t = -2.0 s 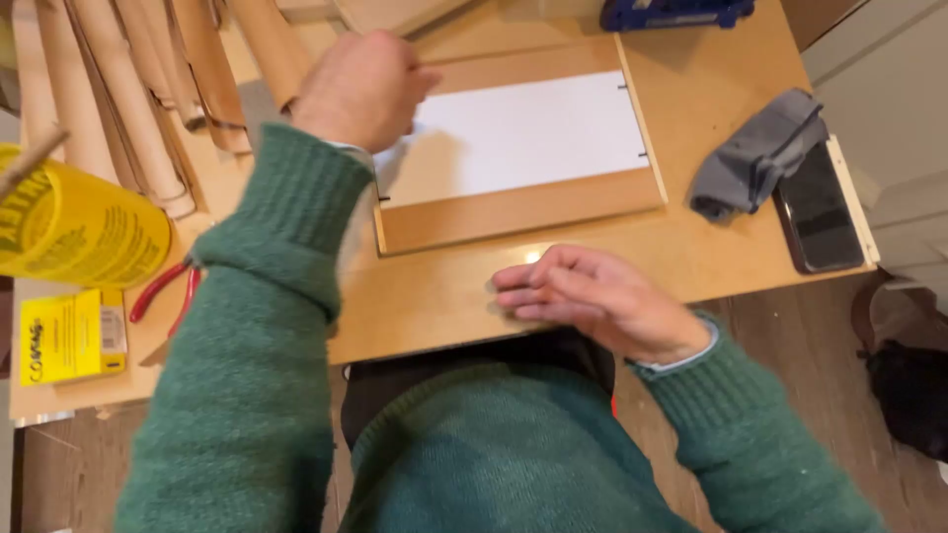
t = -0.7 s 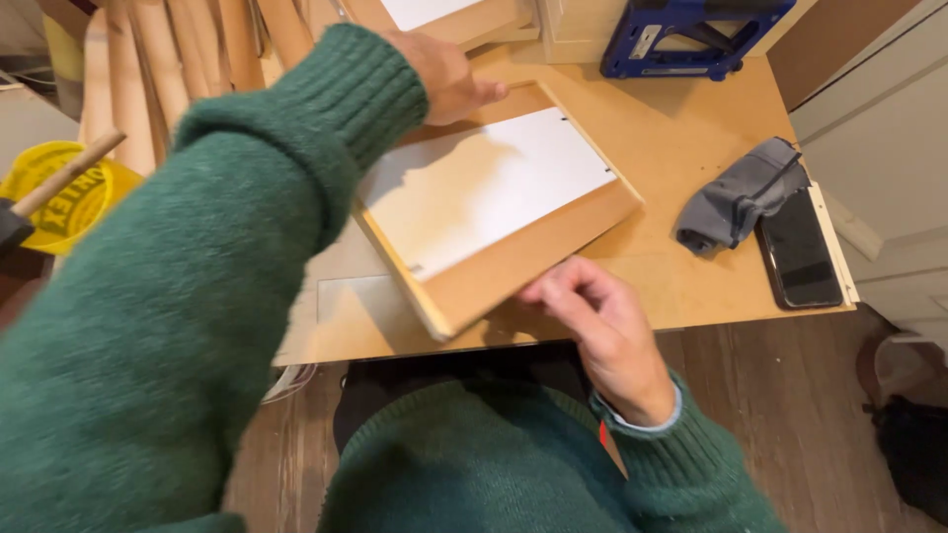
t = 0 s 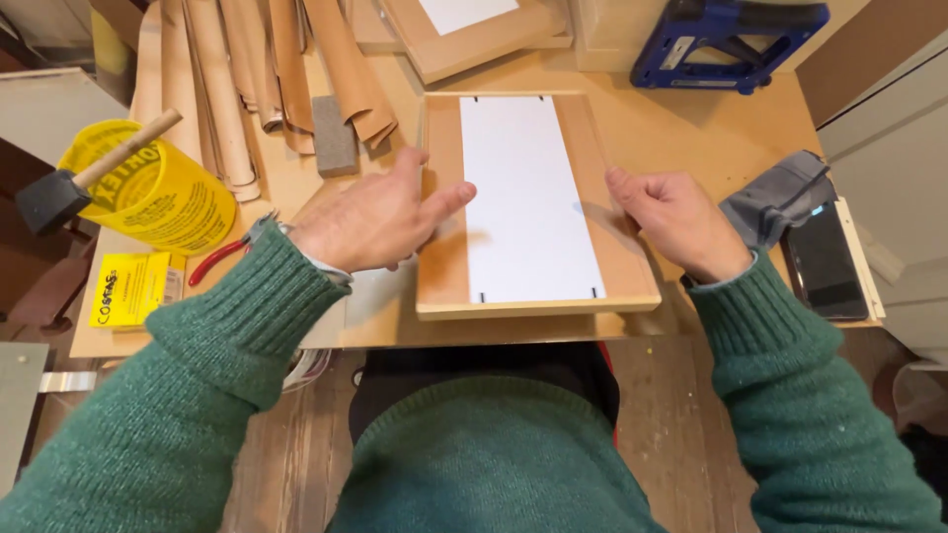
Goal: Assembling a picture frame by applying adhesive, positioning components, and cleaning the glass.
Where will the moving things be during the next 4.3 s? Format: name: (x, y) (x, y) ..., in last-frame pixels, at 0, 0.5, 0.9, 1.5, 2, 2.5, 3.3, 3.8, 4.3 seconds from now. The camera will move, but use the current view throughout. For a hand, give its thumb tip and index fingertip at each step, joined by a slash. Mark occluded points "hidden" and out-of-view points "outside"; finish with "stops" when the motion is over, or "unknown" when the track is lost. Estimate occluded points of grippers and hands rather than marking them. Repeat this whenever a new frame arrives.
wooden picture frame with white backing: (526, 200) (514, 184) (509, 182) (503, 187) (506, 182) (506, 188) (509, 189) (513, 191) (511, 197)
long clear glass pane: (388, 303) (388, 303) (388, 303) (388, 303) (388, 303) (519, 331) (533, 353) (531, 372) (538, 394)
left hand: (460, 186)/(408, 159) (448, 173)/(398, 158) (440, 197)/(392, 170) (431, 213)/(390, 186) (464, 313)/(401, 210) (454, 314)/(416, 219) (455, 321)/(418, 221) (456, 320)/(422, 221) (452, 322)/(425, 227)
right hand: (614, 172)/(627, 221) (592, 171)/(609, 216) (598, 171)/(608, 214) (605, 194)/(596, 221) (628, 227)/(624, 221) (643, 353)/(631, 265) (658, 391)/(626, 297) (668, 413)/(630, 321) (666, 435)/(623, 346)

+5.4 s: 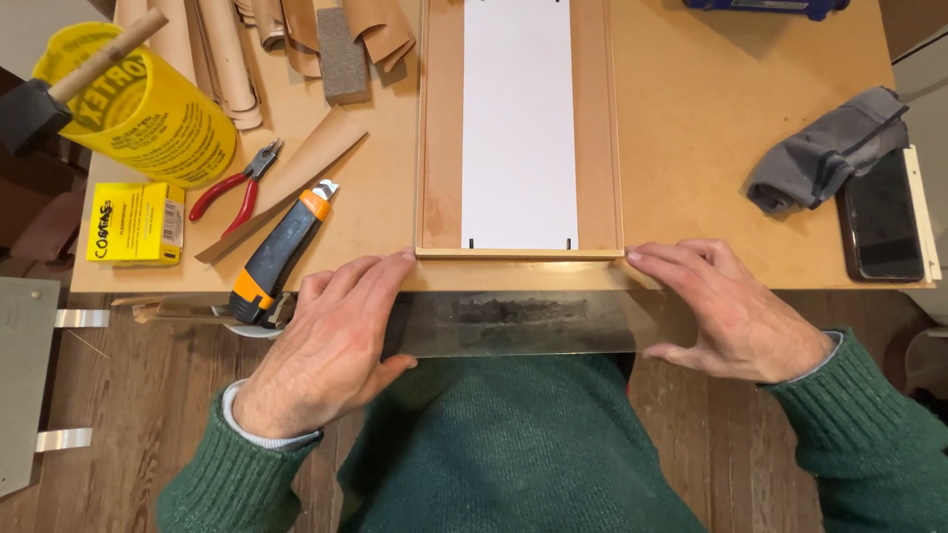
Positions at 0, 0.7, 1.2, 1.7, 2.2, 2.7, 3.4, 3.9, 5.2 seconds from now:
wooden picture frame with white backing: (520, 121) (520, 121) (520, 102) (521, 83) stops
long clear glass pane: (526, 308) (526, 318) (525, 291) (533, 264) (531, 266) (532, 263) (532, 253) (530, 252) (542, 246)
left hand: (405, 369)/(408, 256) (398, 389)/(421, 260) (403, 358)/(424, 229) (406, 334)/(427, 206) (405, 330)/(421, 201) (403, 332)/(421, 203) (419, 317)/(421, 210) (414, 311)/(408, 203) (446, 373)/(450, 355)
right hand: (655, 365)/(635, 260) (656, 375)/(620, 264) (655, 354)/(622, 237) (653, 335)/(625, 213) (652, 336)/(618, 219) (644, 332)/(615, 209) (663, 319)/(648, 209) (663, 319)/(656, 205) (526, 352)/(537, 306)

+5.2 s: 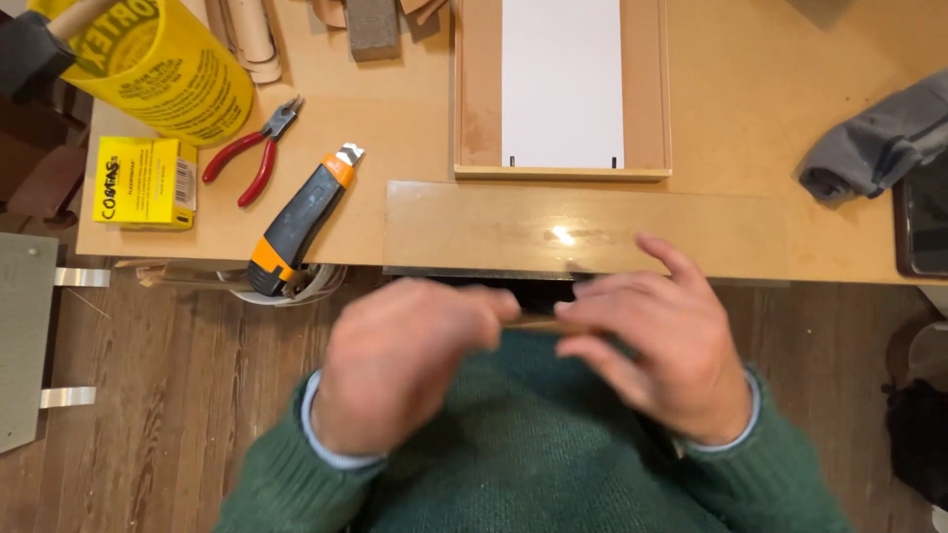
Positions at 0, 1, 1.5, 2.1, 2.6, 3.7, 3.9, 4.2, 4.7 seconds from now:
brown paper tape strip: (536, 321) (551, 246) (546, 245) (437, 248) (437, 248) (556, 260) (548, 256) (563, 254) (550, 252)
foam brush with wooden handle: (62, 30) (62, 30) (62, 30) hidden hidden (569, 239) (550, 243) (744, 259) (609, 238)
orange and black utility knife: (304, 219) (304, 219) (304, 219) (304, 219) (323, 229) (415, 268) stops
left hand: (490, 363)/(499, 345) (480, 225)/(463, 220) (371, 242)/(349, 255) (306, 296)/(277, 295) (328, 270)/(290, 223) (425, 302)/(424, 258) stops
right hand: (565, 345)/(581, 298) (624, 269)/(626, 245) (658, 226)/(669, 216) unknown

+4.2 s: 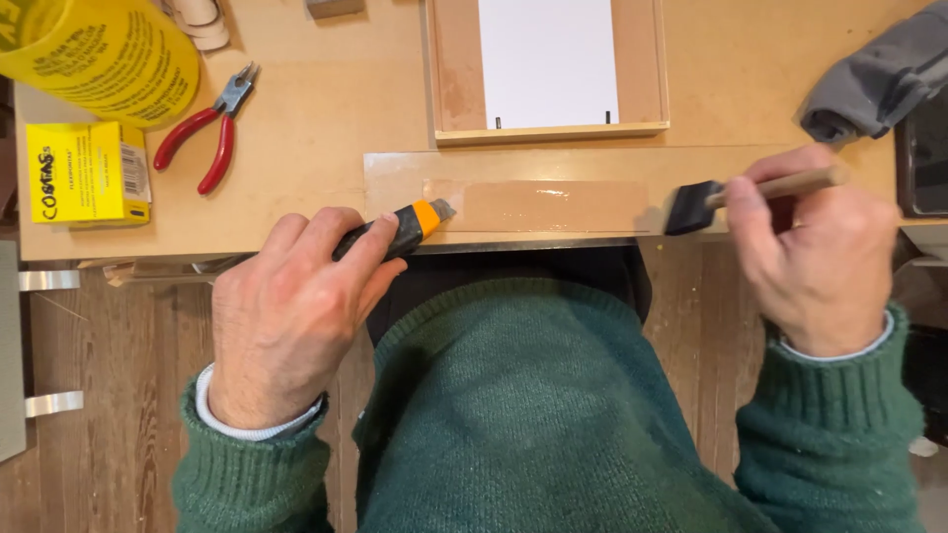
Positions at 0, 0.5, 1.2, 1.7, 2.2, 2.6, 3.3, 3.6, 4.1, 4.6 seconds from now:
brown paper tape strip: (538, 206) (523, 205) (532, 203) (504, 205) (506, 210) (531, 213) (477, 210) (442, 233) hidden hidden
foam brush with wooden handle: (733, 195) (592, 184) (636, 209) (575, 184) (586, 205) (841, 207) (522, 186) (331, 185) (327, 211) (328, 211)
orange and black utility knife: (382, 237) (377, 238) (378, 233) (378, 237) (377, 239) (336, 243) (573, 261) hidden hidden hidden
left hand: (395, 271)/(388, 224) (392, 271)/(382, 223) (394, 267)/(380, 220) (394, 271)/(379, 229) (391, 272)/(378, 229) (359, 272)/(334, 222) (553, 329)/(562, 267) (549, 338)/(547, 312) (544, 335)/(549, 295) (540, 332)/(551, 274)
right hand: (722, 172)/(740, 179) (601, 175)/(611, 172) (645, 198)/(651, 203) (586, 180)/(590, 175) (608, 196)/(613, 195) (862, 203)/(873, 208) (499, 180)/(512, 157) (325, 200)/(348, 176) (334, 237)/(355, 205) (318, 223)/(341, 195)

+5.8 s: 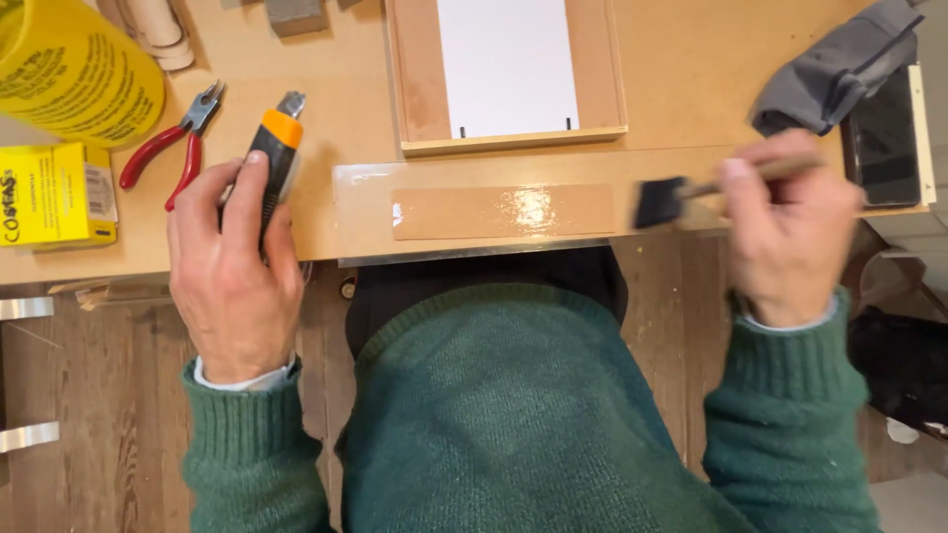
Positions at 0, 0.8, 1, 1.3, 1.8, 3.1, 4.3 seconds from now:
brown paper tape strip: (502, 212) (502, 212) (502, 212) (502, 212) (502, 212) (511, 231) (493, 181)
foam brush with wooden handle: (704, 188) (855, 137) (548, 142) outside outside hidden outside
orange and black utility knife: (270, 166) (274, 170) (261, 168) (242, 189) (226, 142) (281, 143) (258, 167)
left hand: (277, 217)/(258, 169) (293, 207)/(274, 171) (287, 204)/(263, 166) (272, 221)/(238, 179) (254, 197)/(231, 144) (307, 186)/(267, 149) (461, 262)/(413, 211)
right hand: (733, 164)/(728, 177) (863, 221)/(870, 200) (590, 177)/(582, 158) (46, 48)/outside outside (713, 185)/(671, 183) (601, 119)/(618, 91)

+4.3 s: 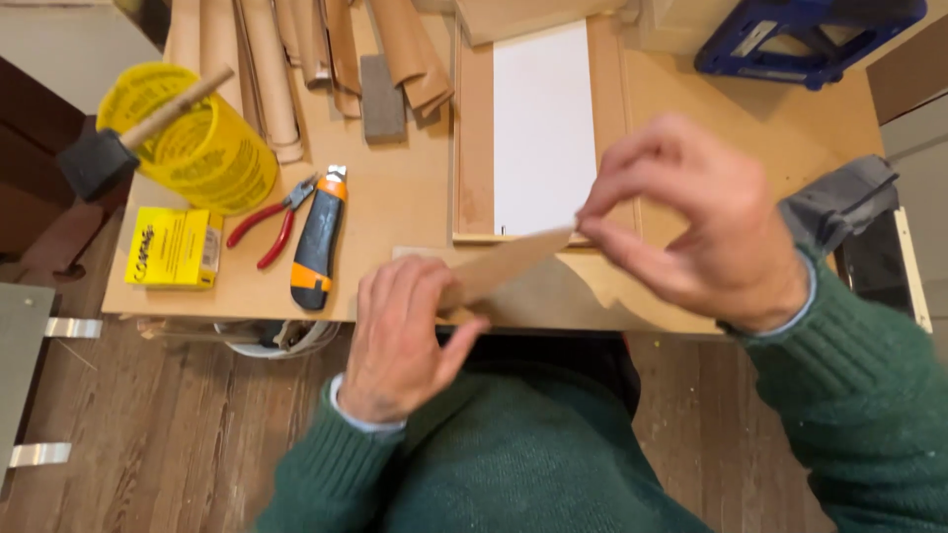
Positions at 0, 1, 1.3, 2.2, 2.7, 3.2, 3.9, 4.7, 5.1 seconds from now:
brown paper tape strip: (511, 262) (551, 224) (556, 222) stops
left hand: (478, 323)/(446, 279) (453, 224)/(444, 192) (456, 220)/(446, 187) (460, 231)/(454, 213) (460, 221)/(454, 207) (463, 228)/(458, 212) (462, 231)/(457, 211) (559, 323)/(536, 238) (540, 323)/(482, 240)
right hand: (588, 227)/(600, 211) (648, 226)/(644, 233) (649, 226)/(647, 234) (649, 231)/(647, 238) stops

